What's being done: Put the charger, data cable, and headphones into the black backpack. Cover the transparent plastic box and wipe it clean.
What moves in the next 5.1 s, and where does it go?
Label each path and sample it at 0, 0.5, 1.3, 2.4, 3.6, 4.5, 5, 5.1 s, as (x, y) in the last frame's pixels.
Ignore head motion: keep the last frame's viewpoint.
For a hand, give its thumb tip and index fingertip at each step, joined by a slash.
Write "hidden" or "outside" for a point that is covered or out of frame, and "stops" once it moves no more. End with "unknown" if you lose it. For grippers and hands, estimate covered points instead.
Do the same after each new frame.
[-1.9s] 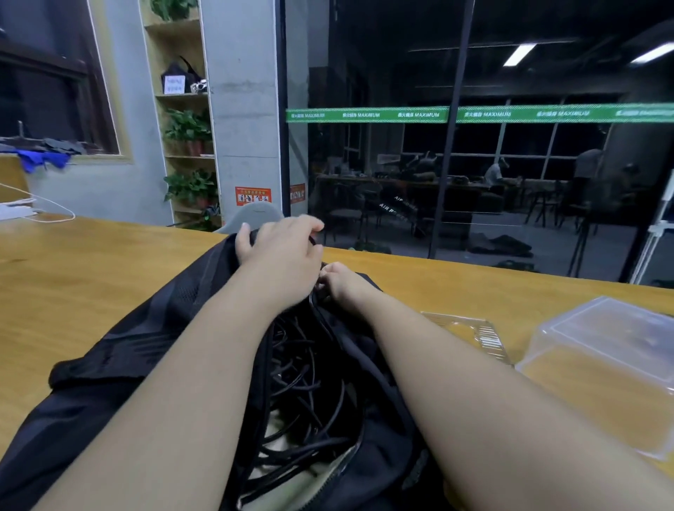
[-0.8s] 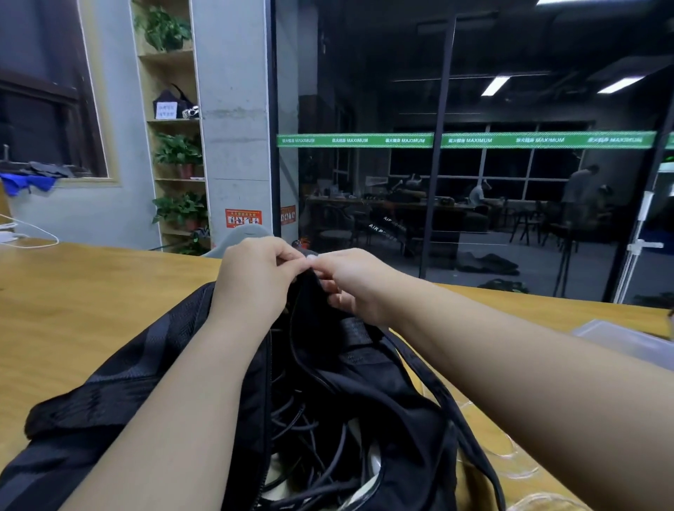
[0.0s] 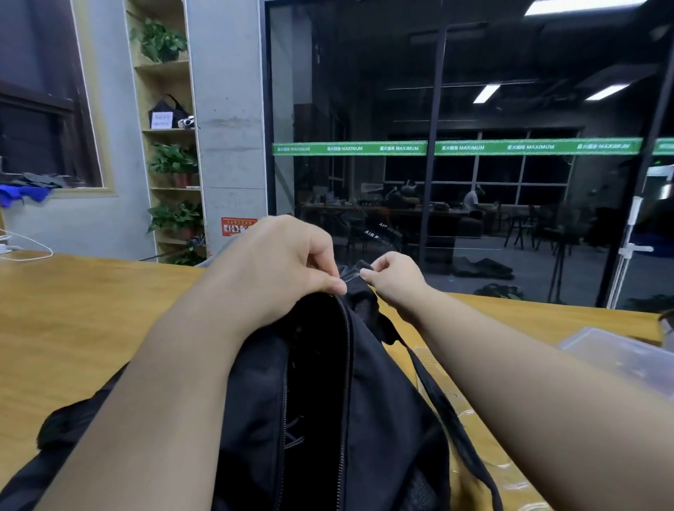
black zippered bag: (295, 411) (286, 448) hidden hidden hidden outside hidden hidden
left hand: (351, 287)/(337, 282) (341, 279)/(335, 278) (319, 375)/(315, 383) outside (396, 426)/(416, 387) (175, 401)/(214, 355) (279, 382)/(287, 351) (343, 381)/(337, 338)
right hand: (362, 271)/(370, 274) (336, 294)/(319, 293) (334, 348)/(285, 334) (352, 346)/(327, 351) (619, 486)/(618, 504) (584, 477)/(578, 504) (612, 484)/(604, 495) (623, 487)/(621, 500)

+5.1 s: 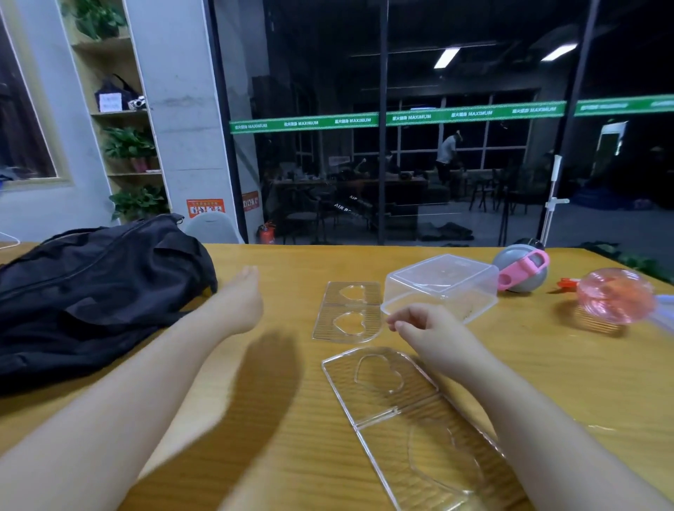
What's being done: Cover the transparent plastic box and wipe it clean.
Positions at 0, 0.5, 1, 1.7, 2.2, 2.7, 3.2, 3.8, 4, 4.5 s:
clear ribbed panel with heart cutouts: (403, 411) (403, 411) (403, 417) (374, 367) (370, 286) (400, 265) (397, 254) (443, 274) stops
left hand: (252, 293)/(252, 270) (394, 350)/(400, 317) (373, 344)/(375, 334) (328, 308)/(322, 307) (302, 293)/(296, 280) (339, 299)/(344, 281) (333, 283)/(339, 272) (370, 336)/(355, 339) (363, 334)/(353, 343) (340, 348)/(331, 345)
right hand: (395, 322)/(385, 325) (432, 304)/(420, 305) (388, 356)/(386, 347) (399, 346)/(399, 326) (417, 300)/(418, 297) (423, 284)/(414, 276) (427, 282)/(425, 277) (458, 287)/(451, 285) (464, 285)/(455, 283) (463, 288)/(456, 287)

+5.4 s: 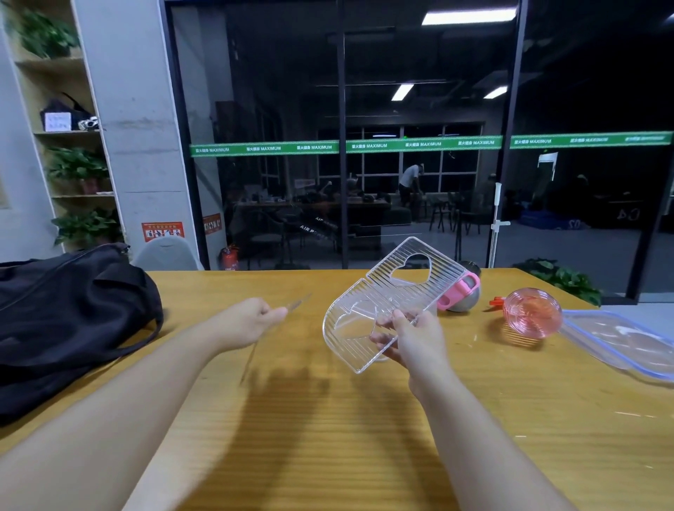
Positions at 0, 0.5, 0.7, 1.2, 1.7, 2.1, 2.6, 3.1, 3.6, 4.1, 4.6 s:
clear ribbed panel with heart cutouts: (390, 300) (366, 287) (364, 280) (340, 294) (317, 317) (305, 326) (280, 310) (177, 352) (121, 360) (143, 370) (141, 376)
clear ribbed panel with heart cutouts: (276, 314) (262, 275) (284, 275) (320, 296) (316, 316) (307, 324) (283, 309) (176, 356) (128, 366) (141, 376) (142, 380)
left hand: (290, 305)/(273, 328) (231, 277)/(244, 261) (244, 273)/(257, 259) (269, 296)/(289, 272) (267, 299)/(328, 346) (264, 302)/(321, 317) (252, 289)/(281, 295) (216, 345)/(219, 335) (166, 370)/(166, 364) (178, 375)/(193, 351) (189, 363)/(187, 343)
right hand: (395, 315)/(387, 316) (379, 311)/(375, 309) (378, 306)/(373, 306) (356, 308)/(354, 325) (361, 306)/(358, 334) (346, 310)/(350, 336) (346, 314)/(345, 319) (338, 331)/(337, 331) stops

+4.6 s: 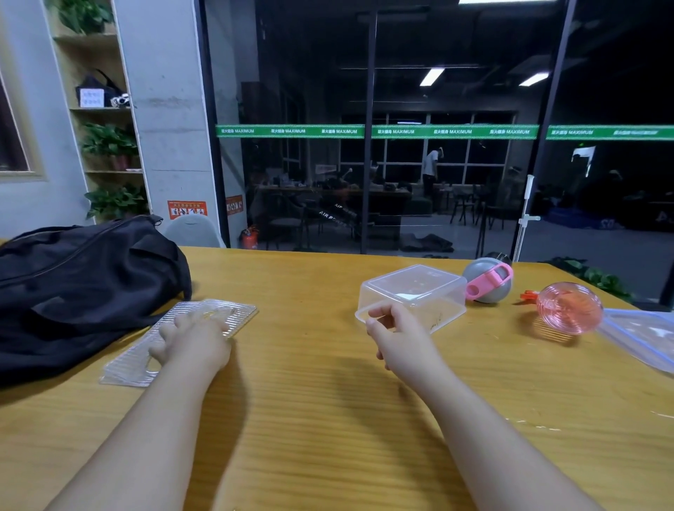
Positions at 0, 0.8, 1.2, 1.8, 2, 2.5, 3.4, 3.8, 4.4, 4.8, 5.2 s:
clear ribbed panel with heart cutouts: (181, 339) (298, 331) stops
clear ribbed panel with heart cutouts: (181, 343) (279, 328) stops
transparent plastic box: (412, 298) (419, 298) (416, 300) (428, 259) (441, 262) (487, 270) (543, 290) (587, 340) (608, 347) (609, 341) (629, 340)
left hand: (220, 333)/(218, 314) (434, 301)/(393, 262) (426, 316)/(387, 281) (427, 264)/(380, 249) (424, 251)/(410, 267) (432, 272)/(464, 289) (490, 314)/(469, 295) (533, 364)/(489, 299) (540, 391)/(502, 306) (547, 395)/(508, 311) (554, 398)/(518, 308)
right hand: (368, 316)/(366, 313) (446, 300)/(441, 289) (449, 295)/(447, 283) (511, 282)/(513, 269) (555, 275)/(555, 260) outside outside outside outside outside/(657, 303) outside

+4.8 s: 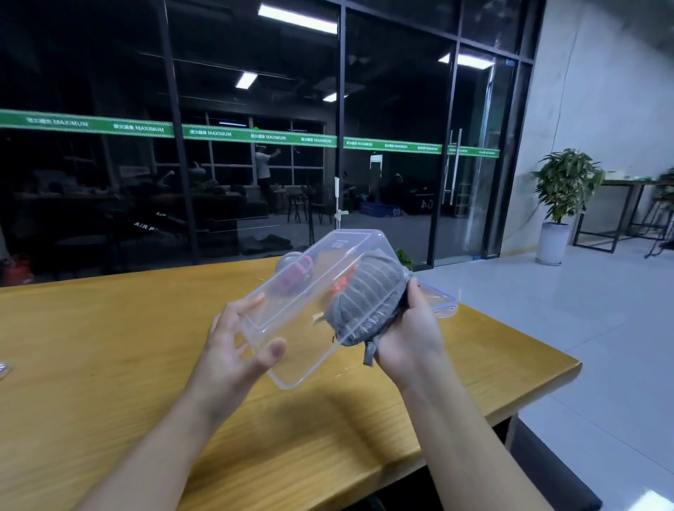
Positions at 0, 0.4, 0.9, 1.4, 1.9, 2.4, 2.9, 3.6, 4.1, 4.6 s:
transparent plastic box: (321, 303) (325, 300) (318, 300) (305, 283) (301, 265) (331, 279) (358, 284) (348, 293) (324, 286) (319, 282)
grey cloth: (369, 301) (356, 313) (294, 330) (241, 346) (258, 366) (257, 353) (266, 317) (338, 279) (363, 253) (355, 275)
left hand: (284, 355)/(272, 297) (283, 357)/(273, 293) (293, 370)/(279, 293) (288, 338)/(259, 290) (255, 328)/(239, 278) (266, 331)/(261, 285) (280, 340)/(287, 297) (269, 338)/(279, 295) (244, 332)/(271, 303) (224, 328)/(270, 296)
right hand: (410, 276)/(369, 269) (422, 277)/(382, 272) (411, 282)/(363, 284) (328, 308)/(296, 304) (300, 321)/(255, 332) (266, 324)/(259, 317) (319, 296)/(320, 292) (406, 252)/(400, 249) (400, 258)/(406, 244) (387, 260)/(395, 251)

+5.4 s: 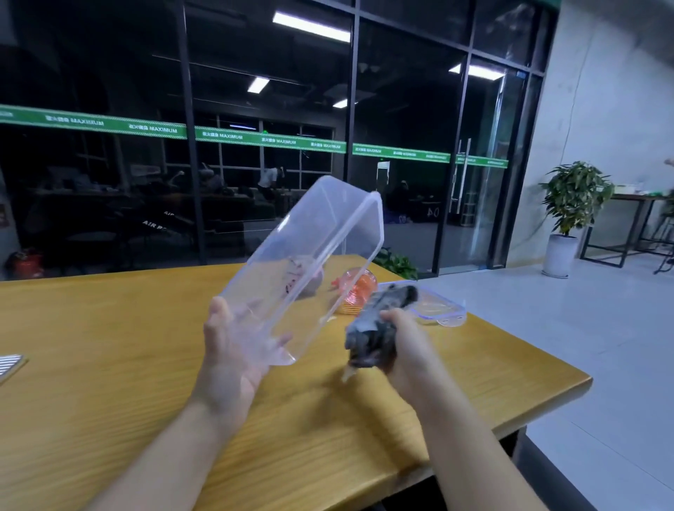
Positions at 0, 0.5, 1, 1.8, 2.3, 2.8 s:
transparent plastic box: (303, 269) (271, 248) (237, 226) (273, 260) (276, 270) (283, 275)
grey cloth: (377, 325) (336, 343) (282, 367) (504, 337) (533, 333) (547, 372)

